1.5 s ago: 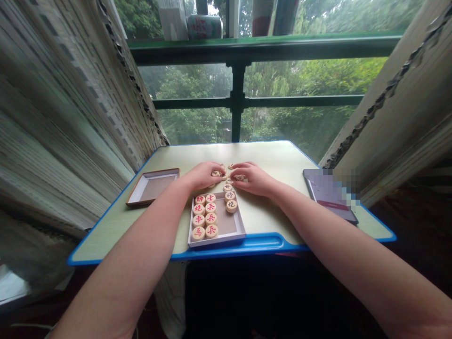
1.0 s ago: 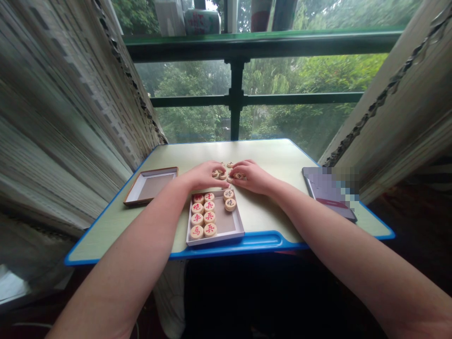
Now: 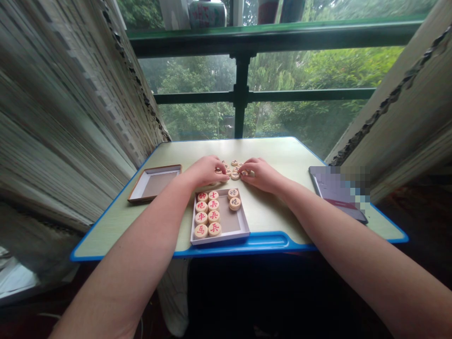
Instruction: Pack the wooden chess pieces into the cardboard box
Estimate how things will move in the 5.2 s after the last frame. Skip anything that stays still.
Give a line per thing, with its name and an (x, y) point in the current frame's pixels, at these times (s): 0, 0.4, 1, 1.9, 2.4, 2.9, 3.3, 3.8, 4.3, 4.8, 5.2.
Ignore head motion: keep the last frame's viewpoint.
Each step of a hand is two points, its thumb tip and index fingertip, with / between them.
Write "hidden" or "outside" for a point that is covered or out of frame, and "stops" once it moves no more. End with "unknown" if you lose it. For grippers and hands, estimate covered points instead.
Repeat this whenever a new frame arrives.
round wooden chess piece: hidden hidden hidden hidden hidden hidden hidden hidden (246, 176) (238, 214) (237, 216)
left hand: (230, 178)/(226, 176) (226, 179)/(232, 173) (216, 170)/(226, 171) (228, 181)/(227, 176) (229, 175)/(225, 170) (221, 167)/(222, 162) (216, 161)/(214, 161) (226, 166)/(223, 166) stops
right hand: (241, 176)/(237, 174) (247, 174)/(239, 166) (247, 172)/(243, 170) (247, 173)/(241, 173) (256, 167)/(247, 168) (258, 168)/(249, 167) (259, 168)/(250, 166) (248, 173)/(246, 170) (244, 181)/(245, 177) (241, 221)/(243, 217) (241, 221)/(236, 223)

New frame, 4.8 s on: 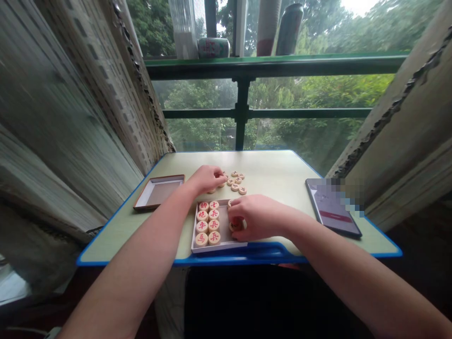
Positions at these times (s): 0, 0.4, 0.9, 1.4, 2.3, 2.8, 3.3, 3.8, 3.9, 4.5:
cardboard box with chess pieces: (220, 226) (220, 226) (220, 226) (217, 221) (215, 211) stops
round wooden chess piece: (237, 224) (235, 225) (235, 225) (231, 221) (227, 211) (229, 211) (229, 211) (229, 211) (229, 211) hidden
round wooden chess piece: hidden hidden hidden hidden (219, 184) (226, 181) (229, 184) (229, 191) (229, 191) (230, 208)
left hand: (227, 179)/(223, 180) (227, 179)/(224, 179) (226, 180)/(224, 180) (226, 177)/(223, 178) (224, 174)/(221, 175) (230, 185)/(229, 177) (230, 191)/(231, 184) (231, 200)/(231, 192) (231, 200)/(231, 192) (218, 180)/(223, 179)
right hand: (239, 231)/(241, 227) (239, 231)/(235, 233) (239, 228)/(237, 229) (238, 236)/(239, 237) (232, 216)/(236, 217) (236, 185)/(235, 181) (232, 190)/(228, 183) (231, 199)/(229, 192) (231, 199)/(228, 192) (237, 215)/(228, 211)

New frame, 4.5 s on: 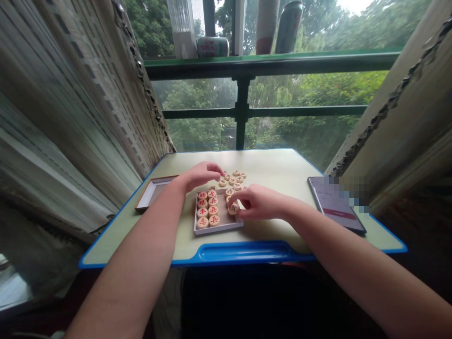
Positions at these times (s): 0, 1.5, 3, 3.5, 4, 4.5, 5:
round wooden chess piece: hidden hidden hidden (212, 179) (233, 182) (239, 189) (237, 216)
left hand: (220, 179)/(224, 178) (223, 179)/(225, 179) (218, 182)/(215, 182) (216, 182)/(216, 177) (234, 190)/(238, 178) (232, 185)/(237, 172) (232, 184)/(233, 181)
right hand: (240, 214)/(231, 210) (245, 190)/(240, 189) (247, 187)/(241, 186) (245, 186)/(241, 185) (234, 187)/(233, 185) (237, 194)/(237, 189) (242, 221)/(238, 214)

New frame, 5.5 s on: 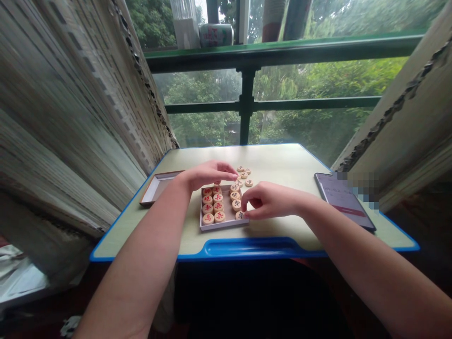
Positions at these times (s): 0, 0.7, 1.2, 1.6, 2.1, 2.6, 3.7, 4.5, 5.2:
left hand: (238, 181)/(238, 179) (229, 196)/(234, 187) (229, 195)/(231, 186) (230, 198)/(229, 188) (231, 194)/(238, 192) (235, 198)/(240, 194) (219, 177)/(223, 175) (224, 177)/(235, 175) (217, 170)/(223, 169)
right hand: (248, 216)/(243, 214) (244, 205)/(236, 203) (243, 196)/(238, 198) (243, 194)/(238, 196) (240, 208)/(238, 204) (247, 172)/(251, 181) (249, 186)/(249, 182) (252, 175)/(244, 171) (243, 181)/(239, 178)

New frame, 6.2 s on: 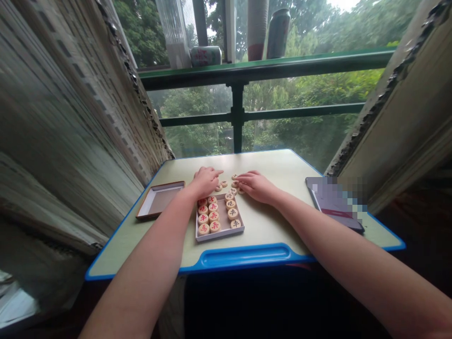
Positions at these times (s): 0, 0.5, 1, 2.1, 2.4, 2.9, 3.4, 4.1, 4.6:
left hand: (216, 178)/(223, 173) (217, 183)/(225, 183) (224, 186)/(236, 187) (215, 183)/(225, 180) (223, 183)/(233, 179) (225, 181)/(233, 182) (209, 183)/(215, 181) (222, 191)/(216, 189) (223, 189)/(217, 190)
right hand: (240, 183)/(234, 179) (247, 188)/(246, 186) (241, 193)/(241, 190) (236, 189)/(230, 187) (243, 186)/(235, 189) (244, 185)/(238, 184) (242, 192)/(238, 189) (238, 192)/(235, 190) (254, 177)/(244, 175)

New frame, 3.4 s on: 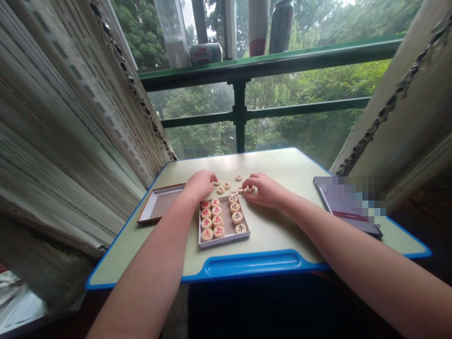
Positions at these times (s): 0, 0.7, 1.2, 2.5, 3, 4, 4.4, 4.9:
round wooden chess piece: hidden hidden hidden hidden (222, 190) (233, 186) (238, 190) (240, 187)
left hand: (212, 184)/(218, 183) (225, 193)/(219, 191) (226, 191)/(220, 192) (219, 194)/(225, 188) (226, 195)/(225, 188) (236, 190)/(232, 183) (239, 194)/(235, 185) (239, 191)/(239, 182)
right hand: (247, 194)/(243, 191) (243, 194)/(239, 192) (259, 177)/(248, 176) (253, 190)/(248, 187) (252, 197)/(247, 193) (242, 191)/(236, 185) (239, 188)/(241, 188) (242, 186)/(245, 184)

